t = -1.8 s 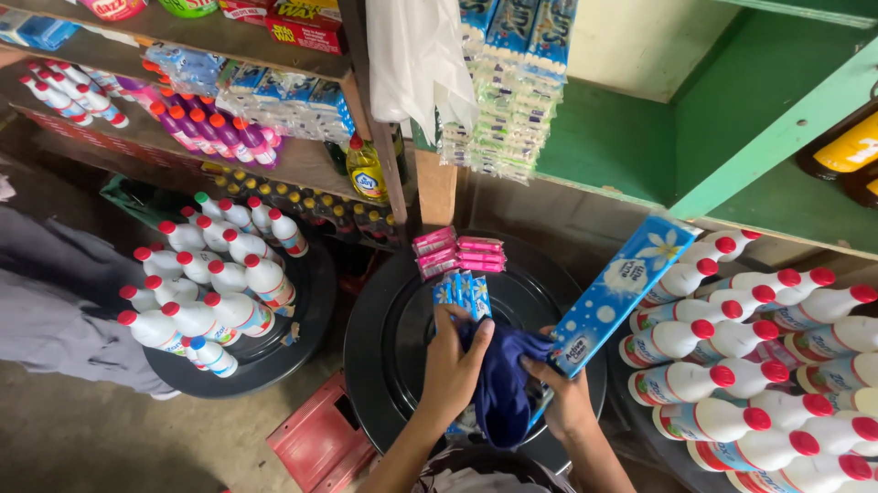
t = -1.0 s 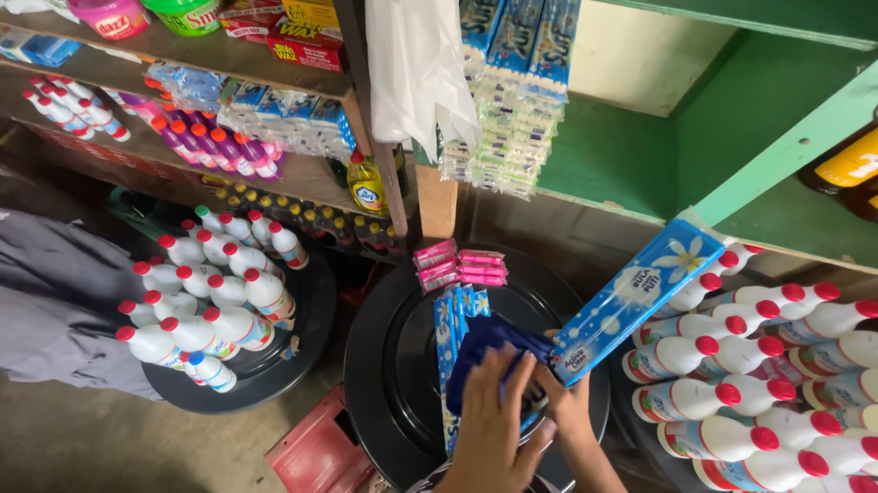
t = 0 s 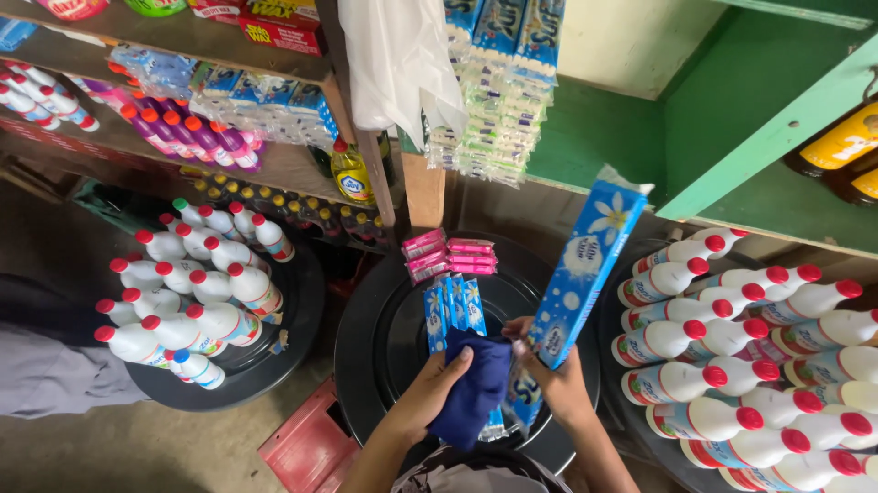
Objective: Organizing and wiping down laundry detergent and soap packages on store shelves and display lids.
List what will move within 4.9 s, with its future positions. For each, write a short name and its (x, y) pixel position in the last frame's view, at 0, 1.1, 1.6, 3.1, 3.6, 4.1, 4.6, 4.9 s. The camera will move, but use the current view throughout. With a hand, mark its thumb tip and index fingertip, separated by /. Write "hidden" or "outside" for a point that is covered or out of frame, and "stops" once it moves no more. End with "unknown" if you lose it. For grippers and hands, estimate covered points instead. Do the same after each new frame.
dark blue cloth: (473, 388) (562, 229) (568, 346) (548, 413) (647, 428) (541, 221) (432, 180) (364, 164)
long blue Surf detergent bar: (567, 304) (544, 324) (534, 320) (608, 307) (586, 296) (594, 349) (522, 329) (478, 307)
left hand: (464, 348)/(473, 365) (579, 244)/(558, 226) (573, 355)/(568, 327) (582, 435)/(548, 404) (643, 450)/(635, 411) (558, 236)/(533, 204) (447, 177)/(451, 179) (338, 150)/(376, 157)
right hand: (514, 347)/(515, 329) (601, 335)/(522, 330) (609, 327)/(509, 335) (617, 319)/(585, 263) (606, 286)/(578, 256) (601, 334)/(548, 281) (525, 363)/(506, 263) (528, 344)/(493, 305)

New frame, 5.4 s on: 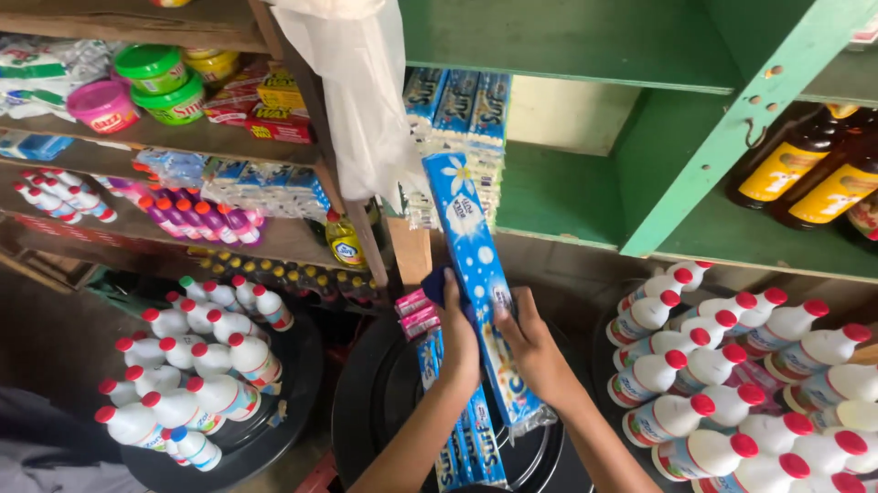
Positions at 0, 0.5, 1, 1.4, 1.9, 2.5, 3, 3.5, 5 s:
dark blue cloth: (436, 286) (447, 291) (388, 249) (405, 246) (428, 279) (463, 325) (445, 390) outside (410, 393)
long blue Surf detergent bar: (483, 288) (483, 200) (439, 155) (443, 159) (449, 142) (453, 117) (454, 96) (470, 100) (470, 100)
left hand: (444, 281)/(470, 277) (507, 302)/(477, 274) (419, 232)/(415, 241) (438, 230)/(423, 229) (450, 265)/(442, 263) (486, 321)/(471, 318) (463, 379)/(452, 381) outside (421, 399)/(416, 368)
right hand: (499, 314)/(498, 313) (490, 211)/(494, 204) (444, 174)/(451, 161) (434, 234)/(455, 179) (442, 193)/(464, 156) (458, 149)/(467, 119) (454, 126)/(451, 91) (466, 407)/(463, 375) (572, 327)/(528, 326)

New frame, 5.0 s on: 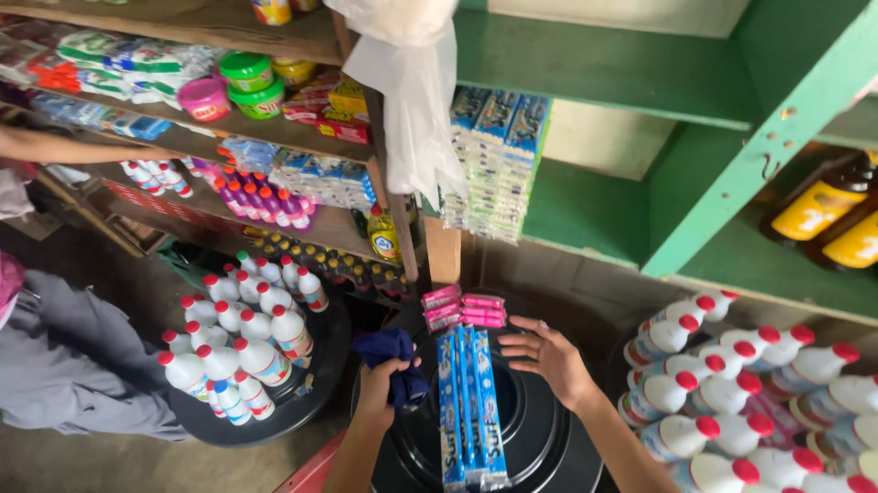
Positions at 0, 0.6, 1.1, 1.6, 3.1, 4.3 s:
dark blue cloth: (392, 363) (389, 403) (386, 428) (429, 449) (469, 453) (400, 285)
long blue Surf detergent bar: (487, 404) (487, 404) (487, 404) (451, 373) (362, 371) (348, 366)
right hand: (544, 326)/(508, 321) (506, 456)/(511, 449) (487, 401)/(495, 405) (475, 402)/(478, 405) (489, 353)/(435, 356) (435, 444)/(410, 389)

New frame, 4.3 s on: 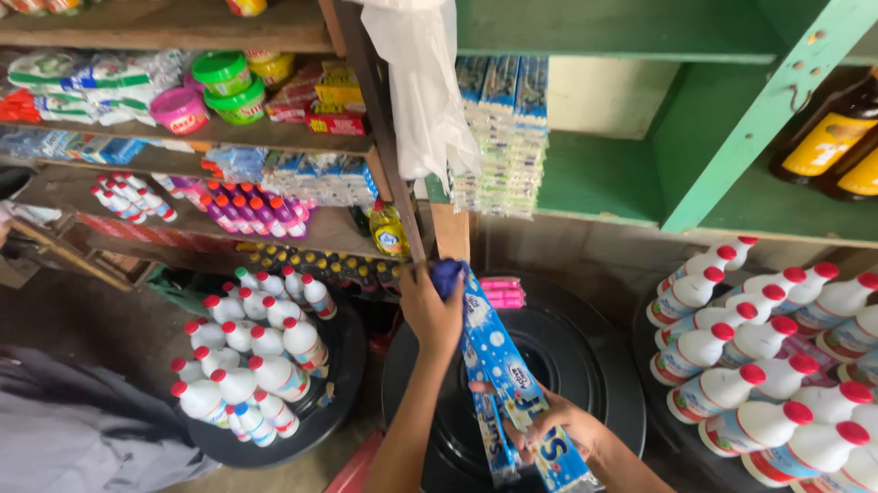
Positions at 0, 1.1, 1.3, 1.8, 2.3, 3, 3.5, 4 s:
dark blue cloth: (446, 278) (441, 329) (426, 325) (436, 324) (431, 325) (430, 294) (467, 290) (458, 299)
long blue Surf detergent bar: (512, 377) (502, 373) (499, 373) (505, 367) (495, 371) (519, 378) (544, 361) (523, 355)
left hand: (464, 280)/(439, 269) (463, 319)/(443, 316) (442, 306)/(428, 305) (455, 317)/(434, 308) (452, 312)/(428, 303) (452, 275)/(438, 276) (486, 272)/(462, 271) (482, 288)/(456, 278)
right hand: (527, 434)/(479, 382) (539, 446)/(509, 377) (528, 441)/(498, 372) (532, 436)/(501, 361) (517, 431)/(489, 367) (547, 443)/(513, 361) (573, 432)/(528, 344) (545, 417)/(509, 333)

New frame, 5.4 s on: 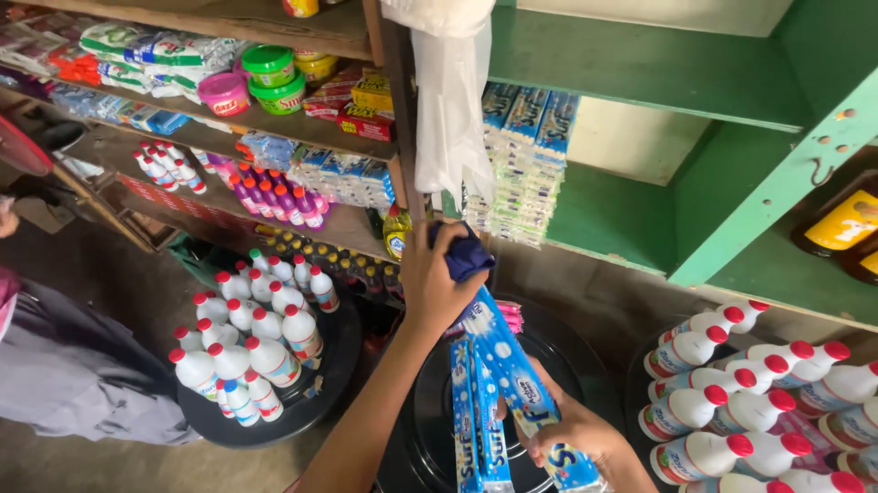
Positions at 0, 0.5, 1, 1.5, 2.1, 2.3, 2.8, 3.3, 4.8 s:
dark blue cloth: (464, 253) (453, 299) (501, 334) (564, 417) (514, 398) (524, 391) (525, 261) (533, 223) (533, 279)
long blue Surf detergent bar: (514, 377) (531, 380) (545, 354) (610, 321) (658, 297) (636, 268) (589, 161) (581, 146) (643, 128)
left hand: (487, 273)/(468, 243) (482, 280)/(483, 278) (496, 293)/(535, 301) (594, 435)/(584, 400) (546, 393)/(540, 402) (554, 387)/(545, 394) (559, 256)/(548, 275) (566, 212)/(557, 225) (532, 258)/(557, 269)
right hand: (541, 456)/(510, 358) (550, 429)/(525, 375) (561, 373)/(552, 370) (604, 341)/(569, 334) (632, 321)/(614, 311) (626, 287)/(606, 291) (575, 160)/(577, 165) (576, 162)/(597, 150) (582, 181)/(601, 139)

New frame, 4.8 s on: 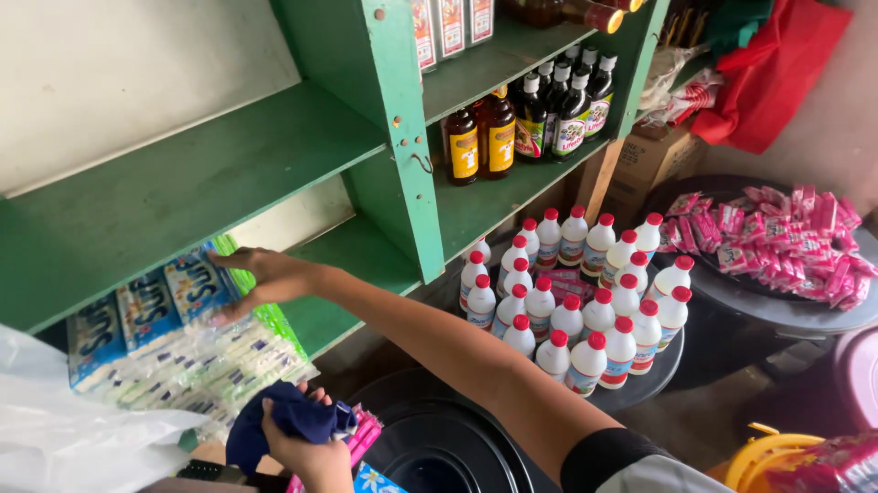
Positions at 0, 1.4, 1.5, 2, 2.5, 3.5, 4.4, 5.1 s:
dark blue cloth: (285, 420) (216, 387) (228, 396) (283, 448) outside outside outside outside
long blue Surf detergent bar: (200, 285) (216, 271) (209, 266) (177, 251) stops
long blue Surf detergent bar: (384, 483) (384, 483) (384, 483) (384, 483) (384, 483) outside outside outside
left hand: (264, 405)/(297, 386) (232, 347)/(210, 366) (244, 353)/(225, 371) (296, 421)/(282, 437) outside outside outside outside
right hand: (223, 321)/(207, 254) (225, 300)/(227, 255) (220, 294)/(218, 250) (208, 289)/(198, 236) (228, 314)/(243, 252) outside outside outside

